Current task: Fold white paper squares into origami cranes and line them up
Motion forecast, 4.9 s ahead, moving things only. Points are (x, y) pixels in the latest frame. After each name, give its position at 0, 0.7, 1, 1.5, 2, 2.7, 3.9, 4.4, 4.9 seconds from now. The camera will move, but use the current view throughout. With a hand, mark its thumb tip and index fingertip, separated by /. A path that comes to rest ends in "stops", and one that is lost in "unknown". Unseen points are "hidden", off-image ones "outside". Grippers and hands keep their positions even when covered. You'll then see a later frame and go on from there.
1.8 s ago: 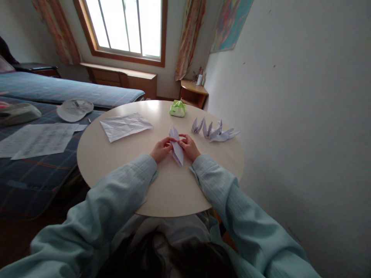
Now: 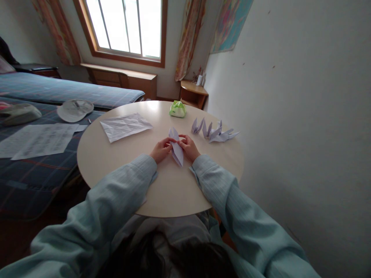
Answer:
left hand: (174, 147)/(176, 143) (173, 141)/(170, 145) (172, 140)/(170, 143) (171, 140)/(167, 141) (170, 140)/(167, 141) (174, 142)/(169, 143) (176, 146)/(173, 138) (177, 148)/(173, 136) (170, 143)/(172, 136)

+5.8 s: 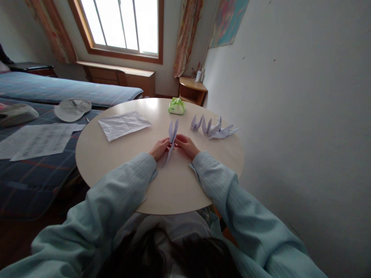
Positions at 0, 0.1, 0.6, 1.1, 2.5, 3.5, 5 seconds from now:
left hand: (173, 140)/(176, 143) (173, 140)/(175, 142) (173, 141)/(173, 140) (177, 145)/(174, 130) (174, 143)/(177, 140) (175, 141)/(174, 140) (173, 139)/(169, 135)
right hand: (174, 139)/(172, 139) (174, 139)/(172, 138) (176, 138)/(178, 138) (178, 135)/(182, 135) (177, 137)/(180, 133) (176, 138)/(178, 130) (174, 141)/(179, 135)

